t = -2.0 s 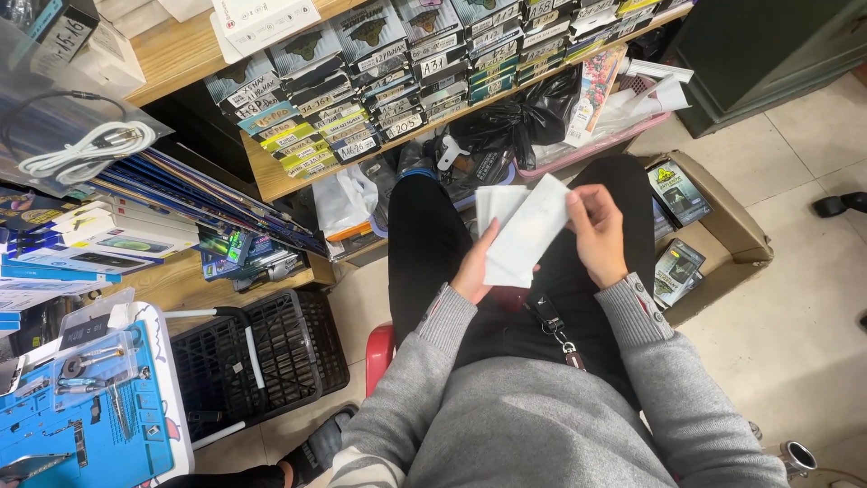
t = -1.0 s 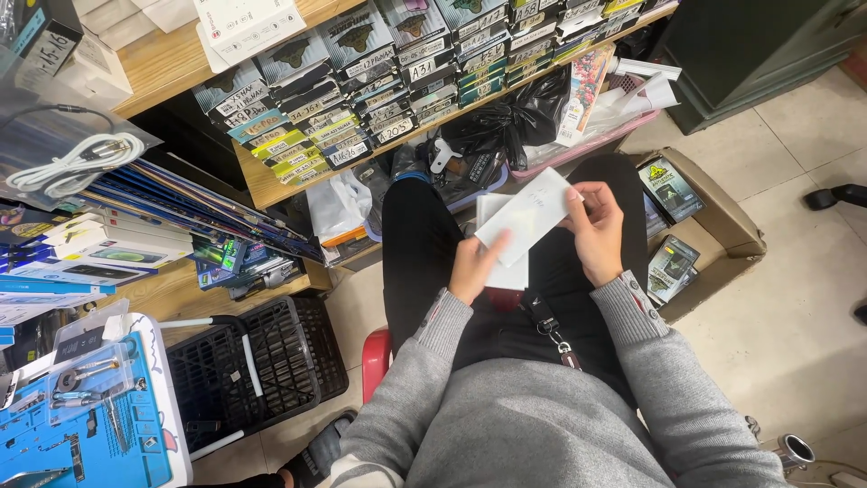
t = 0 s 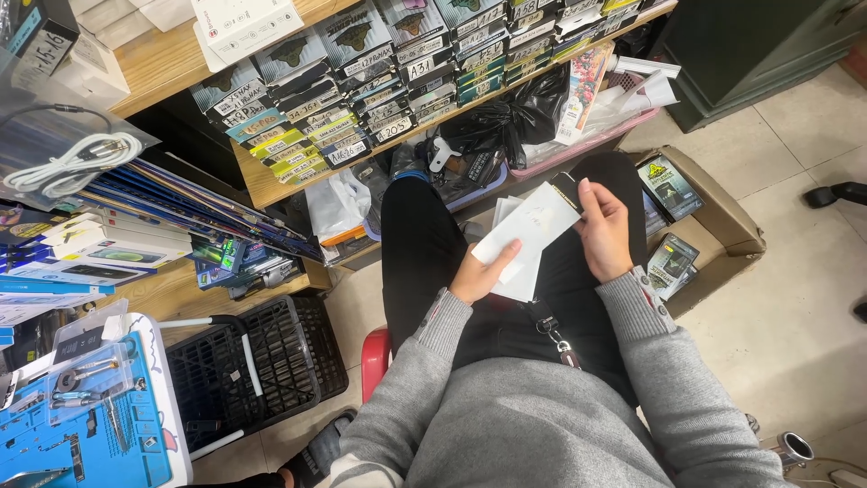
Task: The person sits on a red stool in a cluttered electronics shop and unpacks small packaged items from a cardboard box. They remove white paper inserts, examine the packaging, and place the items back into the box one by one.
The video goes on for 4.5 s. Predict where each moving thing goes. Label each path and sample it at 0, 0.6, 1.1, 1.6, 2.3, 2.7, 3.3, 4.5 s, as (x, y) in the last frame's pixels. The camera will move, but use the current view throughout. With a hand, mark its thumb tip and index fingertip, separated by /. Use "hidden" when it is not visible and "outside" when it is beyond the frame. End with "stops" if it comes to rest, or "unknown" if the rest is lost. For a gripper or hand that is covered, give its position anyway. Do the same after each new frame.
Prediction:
black screen protector with gold logo: (564, 191) (607, 172) (543, 207) (535, 201) (512, 191) (512, 187) (531, 197) (531, 197)
white paper sleeve: (526, 230) (512, 222) (508, 228) (499, 225) (483, 219) (480, 217) (494, 224) (492, 223)
stack of white packets: (516, 263) (507, 258) (516, 259) (511, 255) (500, 249) (500, 247) (509, 253) (508, 253)
left hand: (526, 243)/(522, 258) (508, 231)/(509, 241) (524, 240)/(525, 245) (518, 239)/(517, 242) (501, 224)/(498, 226) (494, 229)/(491, 219) (513, 231)/(510, 233) (508, 232)/(509, 234)
right hand: (585, 184)/(572, 191) (654, 169)/(641, 177) (587, 183)/(573, 189) (577, 191)/(578, 156) (509, 235)/(498, 195) (508, 242)/(488, 223) (574, 193)/(535, 194) (543, 207)/(513, 204)

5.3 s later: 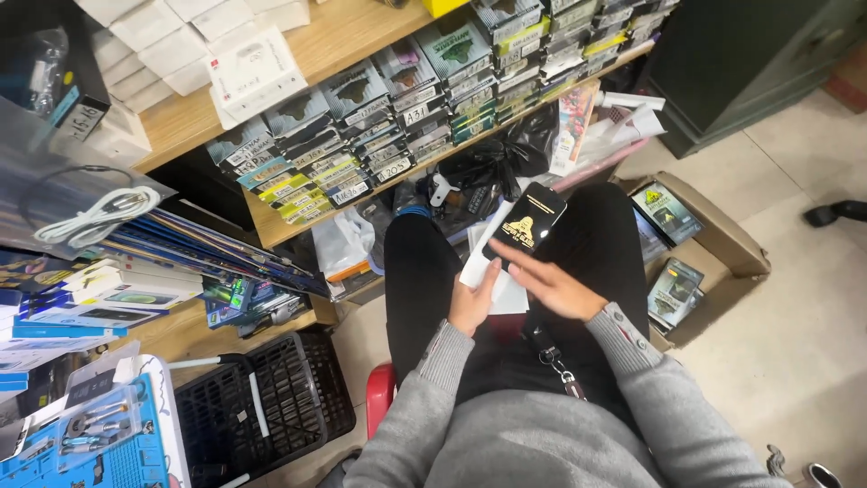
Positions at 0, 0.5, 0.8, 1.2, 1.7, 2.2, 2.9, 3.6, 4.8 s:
black screen protector with gold logo: (524, 225) (529, 228) (532, 234) (527, 227) (531, 229) (532, 233) (518, 223) (525, 228) (508, 216)
left hand: (502, 263)/(501, 260) (511, 265)/(511, 269) (512, 267)/(512, 272) (506, 263)/(508, 265) (510, 267)/(511, 269) (514, 268)/(514, 274) (499, 259)/(498, 257) (508, 264)/(506, 268) (494, 259)/(489, 251)
right hand: (512, 246)/(495, 221) (552, 228)/(532, 209) (555, 222)/(553, 187) (519, 253)/(503, 229) (519, 246)/(498, 238) (558, 220)/(562, 184) (505, 277)/(485, 250) (569, 217)/(562, 188) (527, 247)/(505, 259)

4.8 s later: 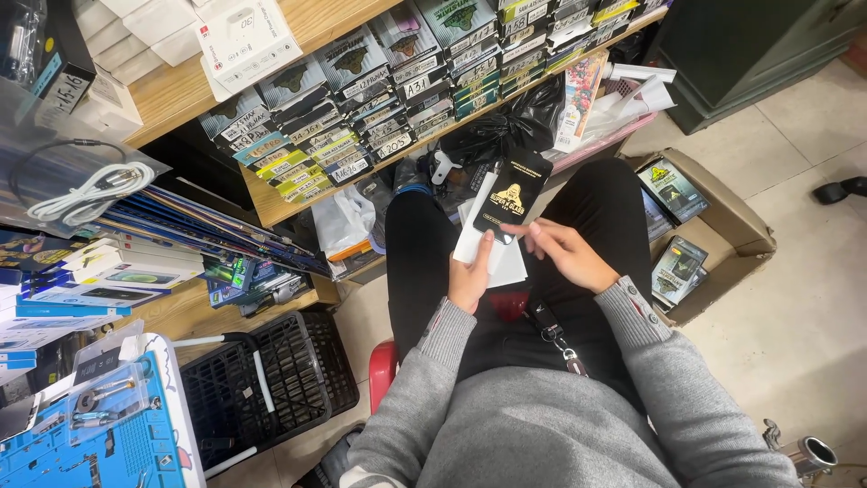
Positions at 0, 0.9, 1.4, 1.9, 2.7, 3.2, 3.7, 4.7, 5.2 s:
black screen protector with gold logo: (512, 194) (519, 201) (522, 201) (533, 207) (526, 201) (538, 220) (530, 204) (531, 207) (517, 201)
white paper sleeve: (478, 225) (482, 227) (483, 227) (493, 228) (488, 226) (500, 233) (490, 229) (491, 230) (480, 226)
stack of white packets: (501, 256) (505, 258) (506, 259) (512, 264) (509, 259) (515, 270) (509, 261) (511, 262) (502, 258)
left hand: (497, 237)/(493, 230) (501, 236)/(500, 236) (505, 238)/(504, 237) (512, 241)/(511, 250) (502, 240)/(502, 233) (520, 248)/(517, 248) (507, 242)/(508, 245) (513, 242)/(511, 246) (500, 235)/(499, 236)
right hand: (532, 225)/(509, 237) (520, 232)/(504, 205) (524, 232)/(517, 253) (569, 196)/(551, 171) (512, 243)/(494, 237) (580, 191)/(560, 170) (518, 229)/(505, 196) (579, 191)/(565, 165) (514, 238)/(497, 208)

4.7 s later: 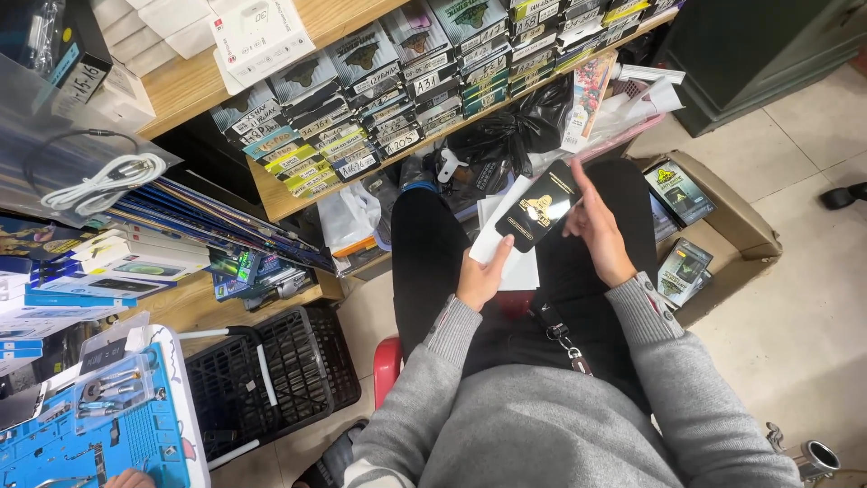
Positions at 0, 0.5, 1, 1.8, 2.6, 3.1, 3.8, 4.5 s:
black screen protector with gold logo: (539, 206) (525, 199) (521, 196) (522, 197) (524, 196) (535, 204) (531, 201) (540, 209)
left hand: (520, 240)/(517, 245) (507, 233)/(506, 234) (506, 235)/(500, 228) (506, 232)/(501, 233) (510, 234)/(503, 232) (518, 239)/(515, 244) (510, 236)/(510, 239) (522, 243)/(520, 247)
right hand: (587, 190)/(574, 165) (521, 236)/(505, 206) (544, 223)/(516, 221) (543, 215)/(528, 184) (561, 205)/(526, 205) (580, 195)/(575, 163) (518, 238)/(497, 219) (590, 189)/(570, 165)

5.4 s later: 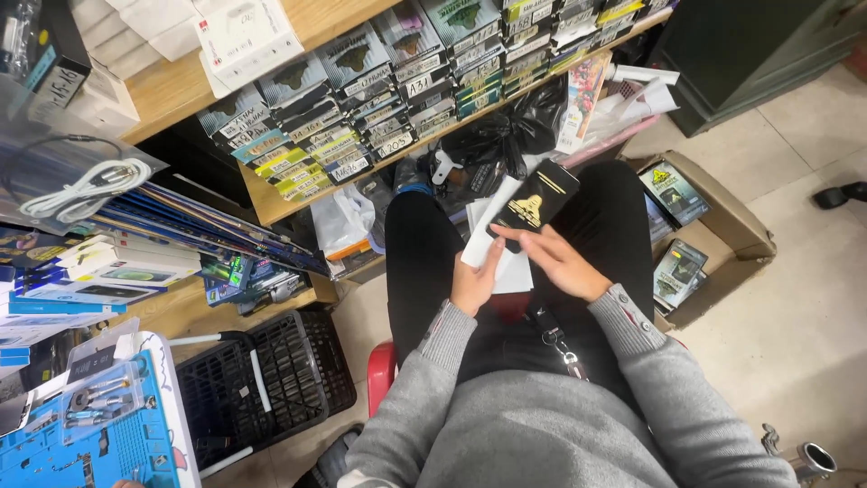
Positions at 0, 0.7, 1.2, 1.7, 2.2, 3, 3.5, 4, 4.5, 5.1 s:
black screen protector with gold logo: (532, 205) (534, 209) (520, 198) (528, 201) (522, 201) (512, 194) (526, 202) stops
left hand: (506, 240)/(506, 240) (512, 241)/(511, 249) (499, 234)/(498, 234) (509, 239)/(507, 241) (504, 237)/(501, 237) (497, 236)/(491, 230) (509, 237)/(505, 236) (504, 240)/(500, 232) (507, 242)/(504, 238) (507, 239)/(506, 241)
right hand: (518, 232)/(490, 228) (557, 205)/(550, 169) (515, 244)/(492, 228) (577, 198)/(551, 182) (544, 216)/(537, 182) (526, 235)/(506, 242) (574, 200)/(566, 168) (537, 221)/(530, 186) (541, 216)/(519, 213) (533, 224)/(527, 182)

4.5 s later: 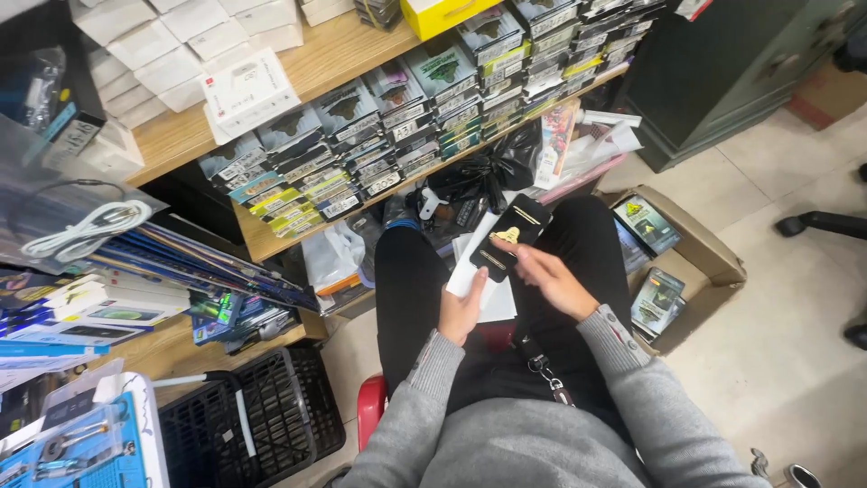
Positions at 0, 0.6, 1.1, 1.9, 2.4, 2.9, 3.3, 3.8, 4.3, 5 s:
black screen protector with gold logo: (511, 237) (506, 238) (512, 237) (517, 245) (511, 238) (513, 239) (509, 239) (492, 230) (496, 232) (506, 236)
right hand: (520, 248)/(500, 246) (512, 255)/(505, 217) (499, 265)/(476, 260) (536, 235)/(535, 199) (500, 281)/(479, 265) (540, 233)/(516, 224) (538, 238)/(530, 206) (500, 281)/(481, 264) (507, 265)/(505, 292) (556, 230)/(542, 200)

